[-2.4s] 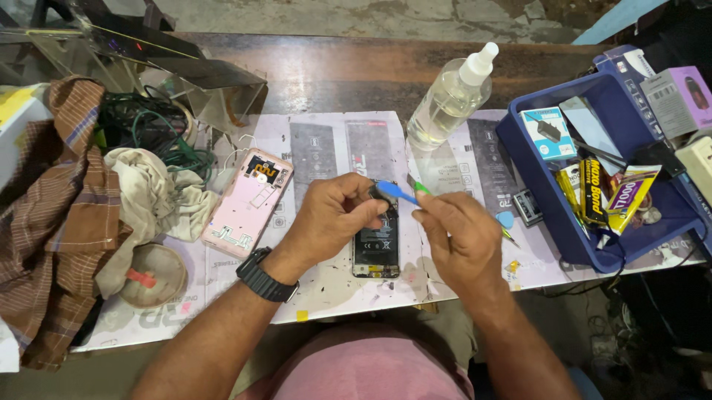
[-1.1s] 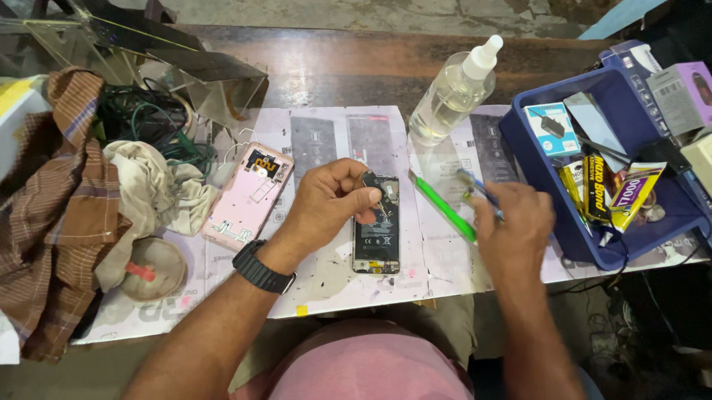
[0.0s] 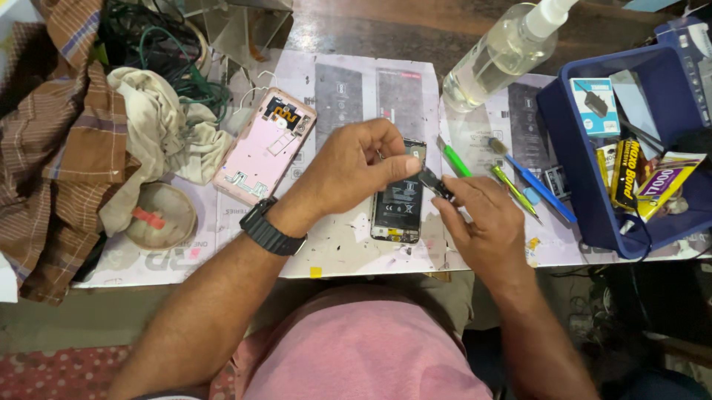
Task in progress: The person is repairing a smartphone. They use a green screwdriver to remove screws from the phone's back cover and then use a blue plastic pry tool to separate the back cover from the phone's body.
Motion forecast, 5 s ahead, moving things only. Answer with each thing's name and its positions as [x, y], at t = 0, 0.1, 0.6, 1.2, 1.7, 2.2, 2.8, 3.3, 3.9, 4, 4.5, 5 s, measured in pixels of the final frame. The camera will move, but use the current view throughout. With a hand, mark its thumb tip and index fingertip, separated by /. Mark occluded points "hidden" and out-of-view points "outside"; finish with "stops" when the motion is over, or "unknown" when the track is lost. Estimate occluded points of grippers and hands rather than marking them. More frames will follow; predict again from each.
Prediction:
opened smartphone with black battery: [399, 192] [399, 192] [399, 192] [399, 192] [406, 187] [403, 185] [394, 180] [397, 176] [401, 171] [403, 175] [411, 173] [409, 171]
small black speaker module: [434, 183] [430, 203] [429, 197] [428, 187] [429, 197] [425, 192] [415, 189] [408, 185] [416, 184] [419, 186] [455, 190] [445, 199]
left hand: [413, 168]/[398, 165] [404, 176]/[389, 166] [393, 158]/[387, 151] [394, 222]/[366, 158] [400, 207]/[374, 169] [397, 202]/[367, 165] [411, 214]/[372, 168] [403, 174]/[373, 153] [395, 167]/[392, 165] [402, 175]/[397, 166] [398, 183]/[402, 159] [401, 177]/[402, 152]
right hand: [435, 202]/[446, 179] [433, 216]/[437, 192] [431, 212]/[436, 192] [426, 198]/[435, 182] [424, 206]/[434, 187] [421, 201]/[430, 182] [414, 198]/[416, 178] [413, 198]/[421, 176] [419, 195]/[424, 170] [420, 199]/[424, 174] [449, 201]/[458, 182] [441, 210]/[451, 191]

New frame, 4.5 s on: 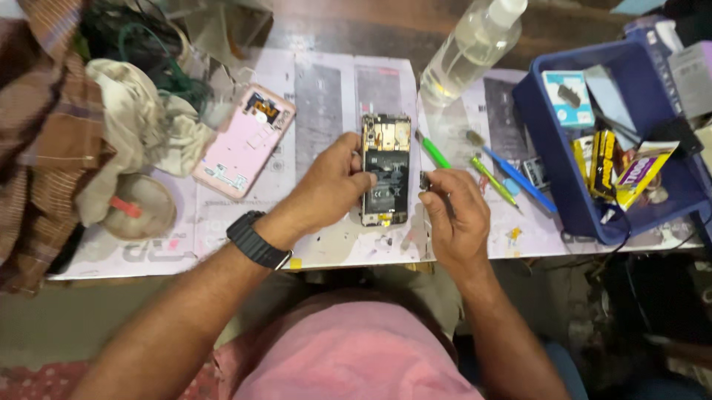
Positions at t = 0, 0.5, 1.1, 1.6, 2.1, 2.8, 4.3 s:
small black speaker module: [426, 182] [417, 192] [385, 213] [379, 210] stops
left hand: [372, 178]/[375, 155] [374, 171]/[375, 147] [375, 163]/[378, 145] [374, 174]/[378, 124] [372, 187]/[378, 125] [372, 196]/[370, 119] [371, 192]/[360, 101]
right hand: [420, 193]/[429, 174] [414, 202]/[423, 184] [400, 220]/[402, 200] [396, 219]/[399, 201] stops

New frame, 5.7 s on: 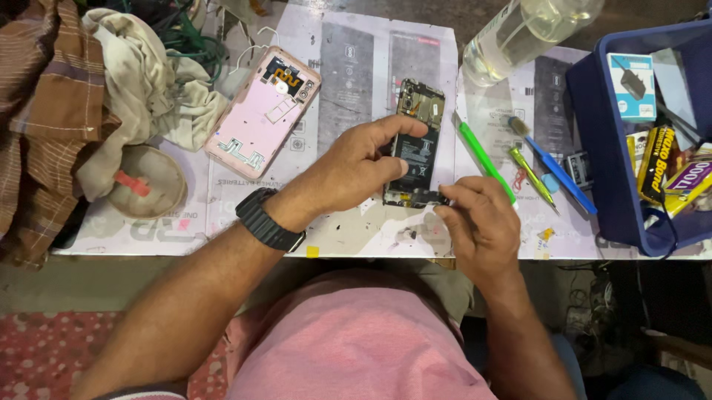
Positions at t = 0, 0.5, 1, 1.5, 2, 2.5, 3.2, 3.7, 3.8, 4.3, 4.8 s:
opened smartphone with black battery: [413, 143] [413, 144] [415, 143] [414, 136] [427, 127] [427, 125] [433, 125] [388, 87] [392, 111] [405, 157] [396, 155]
small black speaker module: [431, 197] [408, 198] [406, 196] [413, 189] [428, 189] [429, 188] [425, 185] [393, 155] [390, 170] [404, 205] hidden
metallic green screwdriver: [533, 178] [533, 178] [533, 178] [533, 178] [533, 178] [533, 178] [533, 178] [533, 178] [533, 178] [548, 175] [547, 152]
left hand: [400, 171]/[424, 137] [395, 176]/[423, 131] [390, 182]/[421, 130] [401, 187]/[421, 124] [407, 187]/[430, 115] [415, 193]/[437, 119] [421, 172]/[414, 70] [388, 134]/[374, 44] [388, 151]/[390, 70] [404, 184]/[416, 122] [406, 189]/[415, 159]
right hand: [437, 209]/[446, 188] [426, 213]/[429, 191] [422, 212]/[425, 188] [428, 205]/[436, 176] [439, 197]/[428, 180] [435, 202]/[429, 184] [440, 188]/[431, 181] [498, 181]/[508, 168] [511, 181]/[521, 171] [558, 175]/[569, 169] [544, 168]/[553, 150]

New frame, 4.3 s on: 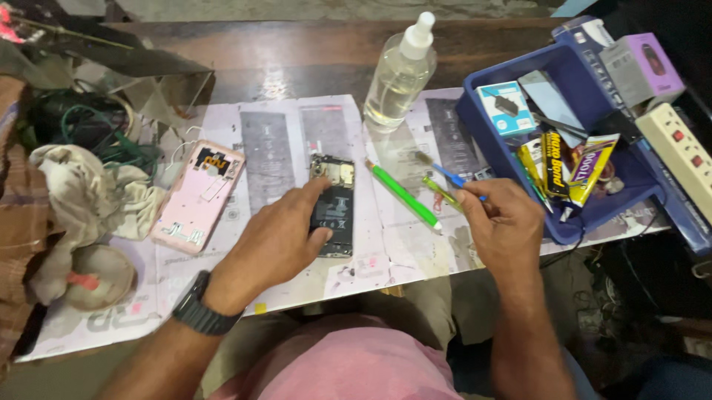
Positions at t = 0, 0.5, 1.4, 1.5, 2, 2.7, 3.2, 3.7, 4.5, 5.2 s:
metallic green screwdriver: [447, 197] [446, 177] [220, 150] [177, 153] [158, 160] [218, 145] [252, 166] [257, 168] [260, 169] [298, 181]
left hand: [328, 232]/[325, 177] [330, 235]/[332, 207] [308, 277]/[292, 277] [303, 277]/[292, 280] [300, 270]/[292, 276] [233, 212]/[219, 207] [254, 208]/[243, 200] [251, 207]/[244, 207] [254, 208]/[244, 209] [281, 234]/[269, 209]
right hand: [461, 194]/[467, 187] [453, 189]/[455, 173] [264, 149]/[263, 109] [226, 152]/[218, 111] [209, 159]/[197, 120] [272, 147]/[275, 103] [297, 167]/[308, 126] [308, 166]/[319, 125] [308, 172]/[321, 129] [337, 182]/[354, 150]

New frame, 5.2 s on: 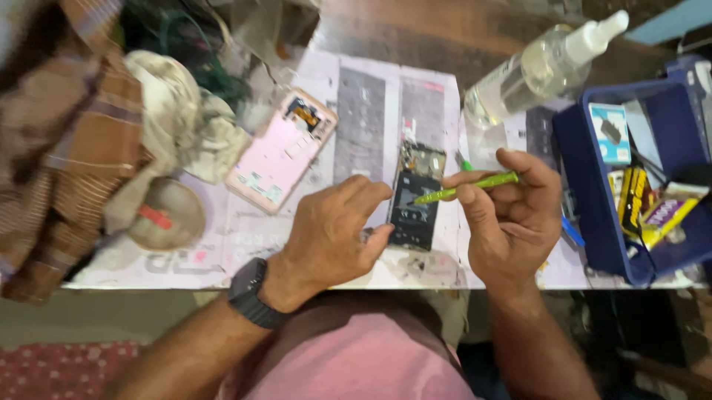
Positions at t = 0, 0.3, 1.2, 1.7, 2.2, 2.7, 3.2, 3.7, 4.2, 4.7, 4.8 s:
metallic green screwdriver: [462, 189] [473, 223] [486, 243] [482, 240] [481, 239] [476, 237] [471, 243] [464, 244] [473, 244] [462, 244] [465, 243]
left hand: [386, 227]/[387, 200] [383, 241]/[393, 233] [382, 250]/[400, 241] [380, 246]/[400, 239] [382, 246]/[401, 239] [385, 248]/[398, 241] stops
right hand: [467, 190]/[502, 163] [480, 221]/[514, 198] [481, 246]/[519, 225] [477, 244]/[513, 222] [474, 242]/[511, 219] [460, 245]/[490, 219] [455, 246]/[476, 227] [460, 246]/[477, 231] [460, 246]/[480, 227] [457, 246]/[473, 229] [460, 246]/[474, 228]

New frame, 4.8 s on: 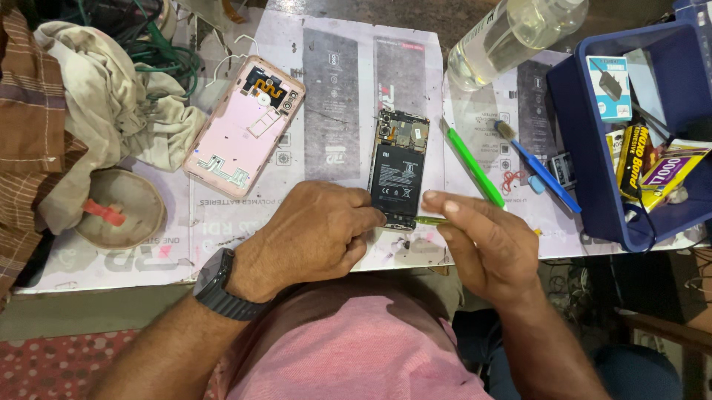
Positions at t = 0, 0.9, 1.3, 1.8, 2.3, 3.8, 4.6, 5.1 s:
metallic green screwdriver: [443, 222] [443, 220] [442, 225] [442, 218] [354, 137] [425, 132] [441, 148] [433, 153]
left hand: [366, 232]/[376, 226] [362, 233]/[372, 229] [351, 243]/[353, 240] [349, 246]/[351, 241] [343, 245]/[354, 237] [354, 188]/[341, 167] [354, 186]/[351, 185] [356, 189]/[348, 190]
right hand: [438, 225]/[450, 206] [437, 223]/[447, 200] [437, 222]/[455, 205] [439, 218]/[458, 198] [351, 134]/[367, 93] [430, 123]/[457, 80] [449, 143]/[482, 105] [438, 149]/[470, 113]

